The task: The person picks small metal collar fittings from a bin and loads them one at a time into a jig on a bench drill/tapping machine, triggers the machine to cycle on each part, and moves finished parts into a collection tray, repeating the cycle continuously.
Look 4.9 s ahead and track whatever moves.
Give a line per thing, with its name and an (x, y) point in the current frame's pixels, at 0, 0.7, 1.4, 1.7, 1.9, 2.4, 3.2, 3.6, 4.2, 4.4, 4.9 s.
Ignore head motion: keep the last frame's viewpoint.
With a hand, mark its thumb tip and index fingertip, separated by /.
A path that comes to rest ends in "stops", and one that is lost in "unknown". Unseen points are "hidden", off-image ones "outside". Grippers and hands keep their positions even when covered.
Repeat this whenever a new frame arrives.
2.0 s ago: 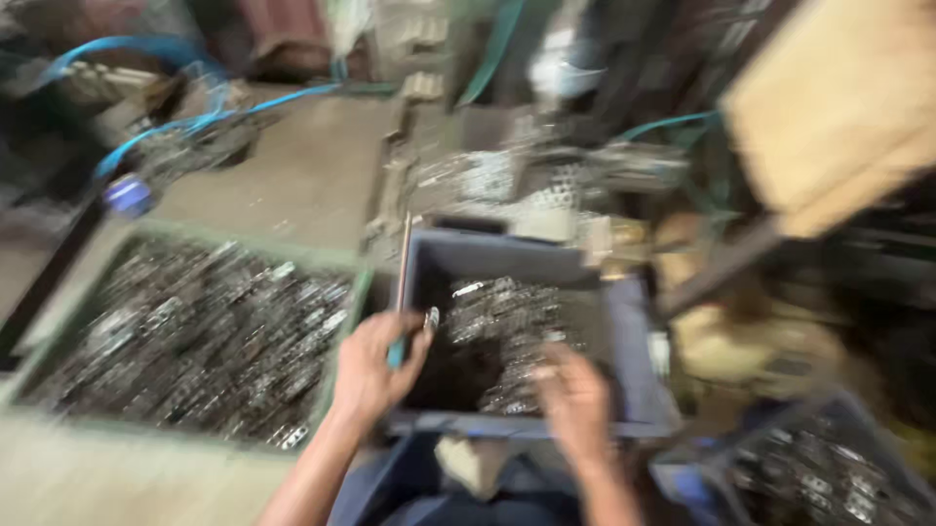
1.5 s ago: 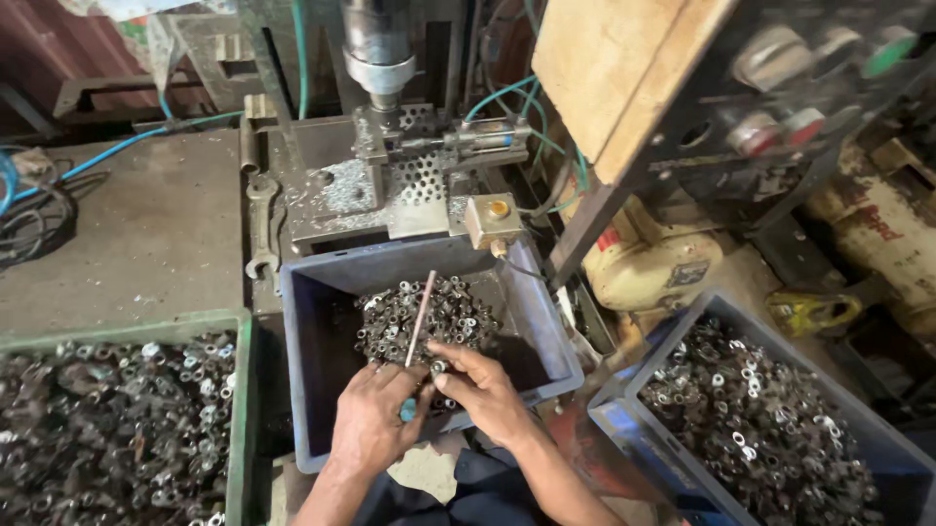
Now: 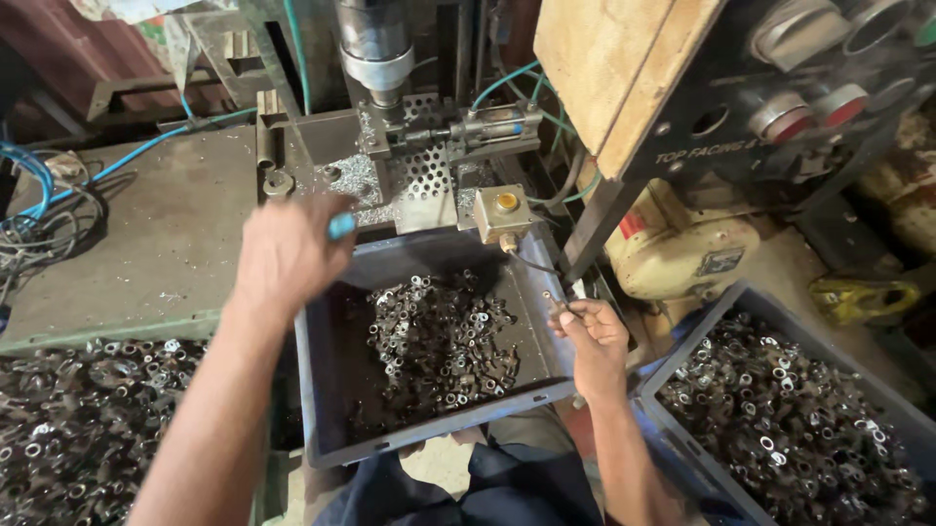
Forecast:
thin file with blue handle: (348, 219) (407, 152) (350, 273) (357, 329) (357, 329) (352, 324) (225, 353) (230, 354) (210, 372) (228, 387) (236, 409)
small metal collar fitting: (557, 304) (556, 303) (495, 257) (419, 177) (415, 156) (392, 137) stops
left hand: (346, 223)/(347, 206) (375, 144)/(367, 155) (360, 285)/(365, 266) (360, 334)/(367, 315) (360, 334)/(365, 316) (356, 331)/(358, 313) (232, 392)/(247, 372) (229, 396)/(237, 395) (218, 417)/(222, 423) (223, 437)/(228, 439) (232, 449)/(233, 436)
right hand: (565, 317)/(571, 307) (566, 320)/(566, 306) (519, 269)/(512, 252) (437, 172)/(434, 169) (433, 152)/(434, 152) (478, 211)/(494, 183) (523, 344)/(531, 322) stops

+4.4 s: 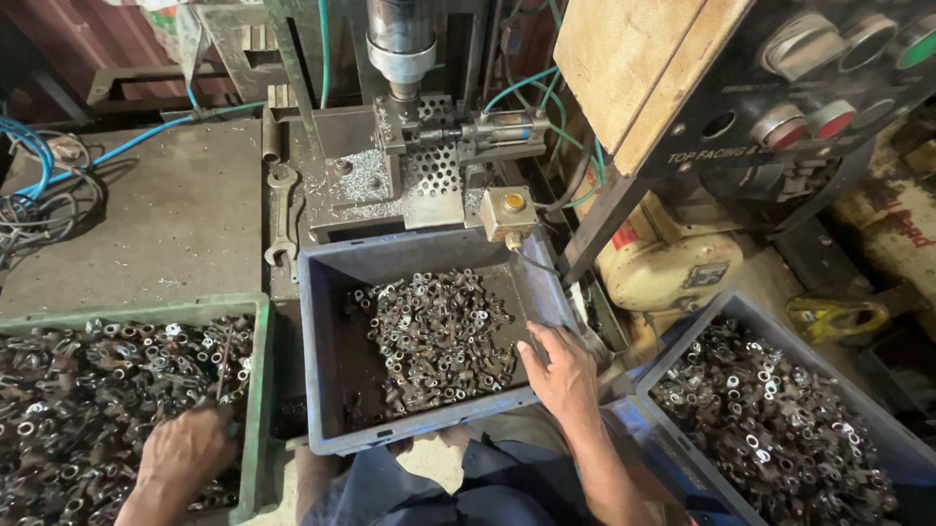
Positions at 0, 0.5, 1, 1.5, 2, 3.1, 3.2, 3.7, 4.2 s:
thin file with blue handle: (224, 377) (232, 399) (355, 342) (387, 332) (377, 368) (329, 202) (334, 267) (365, 313) (365, 317)
small metal collar fitting: hidden hidden (406, 368) (444, 359) (574, 310) (554, 311) (553, 303) (430, 167) (425, 151)
left hand: (217, 426)/(221, 429) (227, 438)/(228, 426) (388, 382)/(386, 363) (422, 372)/(392, 325) (383, 376)/(378, 353) (351, 212)/(358, 201) (354, 272)/(356, 255) (368, 317)/(368, 301) (368, 317)/(368, 301)
right hand: (523, 344)/(531, 324) (523, 346)/(531, 325) (420, 382)/(410, 349) (453, 363)/(453, 355) (565, 320)/(575, 309) (556, 325)/(559, 317) (558, 314)/(559, 309) (443, 165)/(442, 165) (437, 142)/(436, 143)

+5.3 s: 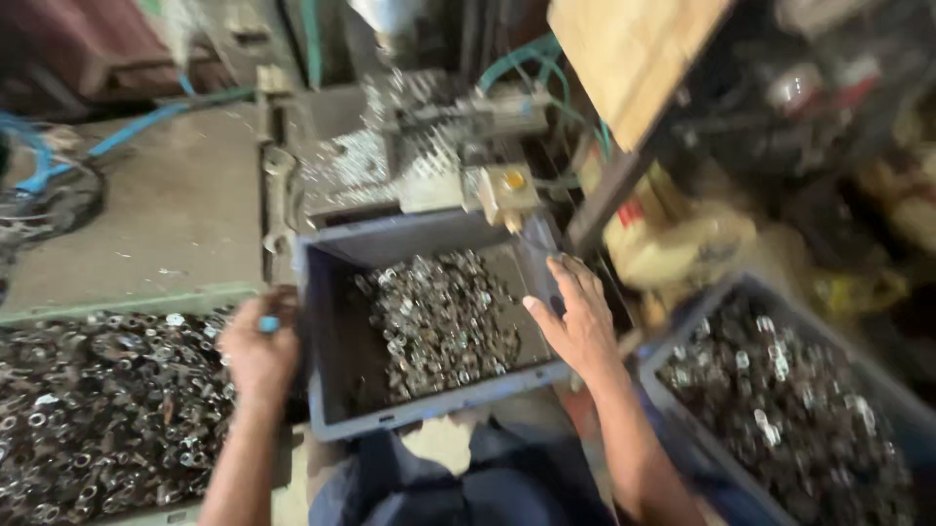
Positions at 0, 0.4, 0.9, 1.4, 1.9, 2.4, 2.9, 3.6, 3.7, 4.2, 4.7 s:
thin file with blue handle: (271, 310) (229, 305) (229, 313) (217, 309) (171, 348) (406, 325) (422, 327) (382, 338) (377, 319) (377, 141) (358, 183)
small metal collar fitting: hidden hidden hidden hidden (249, 350) (445, 377) (456, 373) (527, 316) (555, 296) stops
left hand: (286, 304)/(286, 290) (240, 349)/(246, 324) (230, 362)/(240, 349) (231, 351)/(238, 349) (229, 371)/(225, 363) (428, 386)/(425, 371) (442, 382)/(440, 369) (391, 374)/(381, 338) (382, 355)/(371, 317) (354, 148)/(360, 138) (356, 199)/(360, 187)
right hand: (530, 300)/(553, 258) (538, 314)/(556, 286) (540, 316)/(555, 290) (539, 316)/(555, 291) (523, 326)/(533, 300) (455, 392)/(445, 371) (458, 398)/(448, 369) (527, 331)/(534, 306) (550, 314)/(561, 289) (558, 314)/(564, 299) (560, 311)/(562, 299)

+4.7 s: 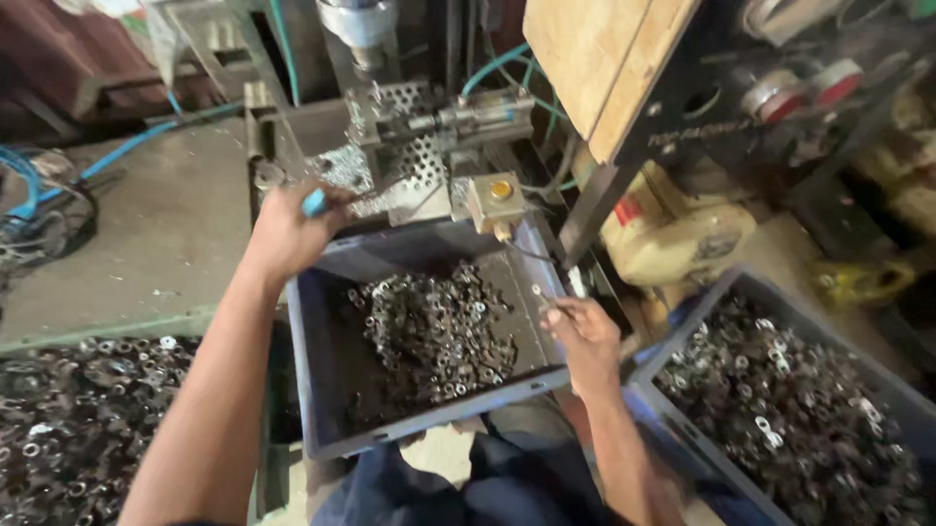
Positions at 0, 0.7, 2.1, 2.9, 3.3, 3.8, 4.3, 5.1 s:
thin file with blue handle: (344, 197) (350, 318) (227, 333) (210, 342) (225, 344) (160, 355) (389, 334) (356, 339)
small metal collar fitting: (546, 300) (409, 144) (388, 126) stops
small metal collar fitting: hidden hidden hidden hidden hidden (216, 389) (419, 334) (548, 292)
left hand: (342, 214)/(346, 202) (352, 322)/(352, 304) (231, 372)/(243, 359) (243, 389)/(242, 374) (226, 391)/(242, 382) (214, 392)/(208, 384) (416, 369)/(415, 353) (359, 352)/(353, 331)
right hand: (555, 317)/(557, 305) (426, 141)/(427, 141) (528, 328)/(541, 303) (527, 328)/(538, 305) (527, 328)/(538, 305) (503, 350)/(506, 323) (431, 343)/(422, 329) (554, 309)/(558, 291)

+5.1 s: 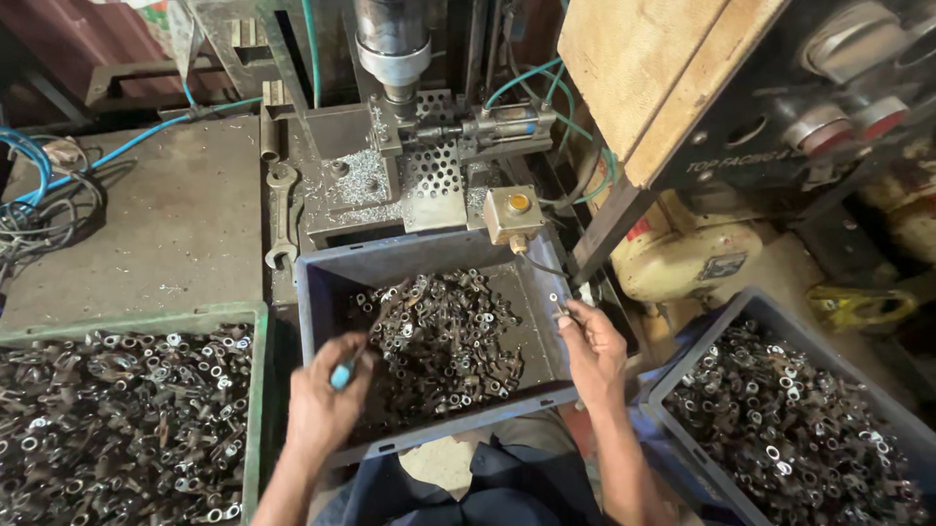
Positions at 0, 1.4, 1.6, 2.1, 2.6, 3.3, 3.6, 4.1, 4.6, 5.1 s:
thin file with blue handle: (364, 345) (330, 226) (359, 308) (365, 306) (362, 306) (225, 324) (221, 334) (225, 335) (207, 335) (171, 423)
small metal collar fitting: (562, 307) (559, 302) (502, 258) (424, 145) (409, 135) stops
small metal collar fitting: hidden hidden hidden hidden hidden hidden hidden hidden (410, 304) (461, 245)
left hand: (367, 358)/(362, 337) (349, 238)/(354, 221) (367, 313)/(367, 298) (367, 312)/(371, 295) (365, 307)/(366, 290) (234, 356)/(232, 336) (233, 380)/(245, 359) (233, 379)/(239, 373) (231, 376)/(236, 364) (234, 444)/(230, 437)
right hand: (564, 323)/(569, 305) (565, 312)/(564, 302) (522, 271)/(516, 256) (438, 144)/(439, 143) (460, 207)/(467, 175) (513, 321)/(525, 291) (497, 322)/(500, 301) (434, 331)/(418, 320) (421, 326)/(414, 319) (486, 246)/(485, 234)

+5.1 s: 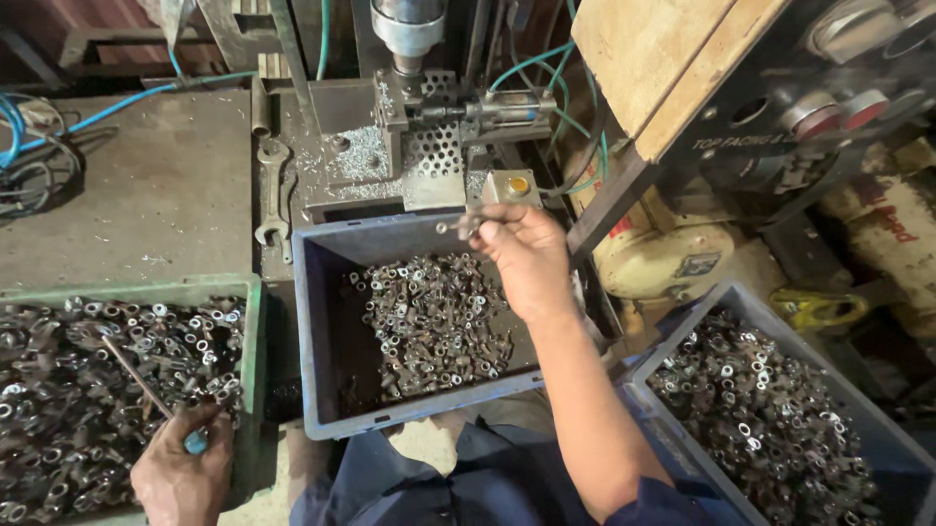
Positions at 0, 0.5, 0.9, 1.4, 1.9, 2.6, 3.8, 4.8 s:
thin file with blue handle: (154, 396) (154, 399) (121, 409) (384, 319) (402, 274) (405, 132) (211, 381) (198, 379)
small metal collar fitting: (461, 225) (482, 203) (462, 242) hidden hidden hidden hidden hidden
small metal collar fitting: hidden hidden (214, 391) (415, 359) (489, 318) (534, 306) (432, 132) (443, 156)
left hand: (219, 420)/(214, 413) (220, 421)/(214, 417) (212, 408)/(206, 408) (398, 371)/(402, 356) (390, 313)/(396, 259) (375, 131)/(365, 133) (226, 422)/(218, 394) (212, 410)/(209, 396)
right hand: (486, 227)/(485, 215) (512, 208)/(516, 192) (481, 234)/(483, 205) (425, 363)/(409, 358) (497, 329)/(488, 311) (539, 320)/(544, 310) (442, 130)/(444, 132) (437, 168)/(450, 142)

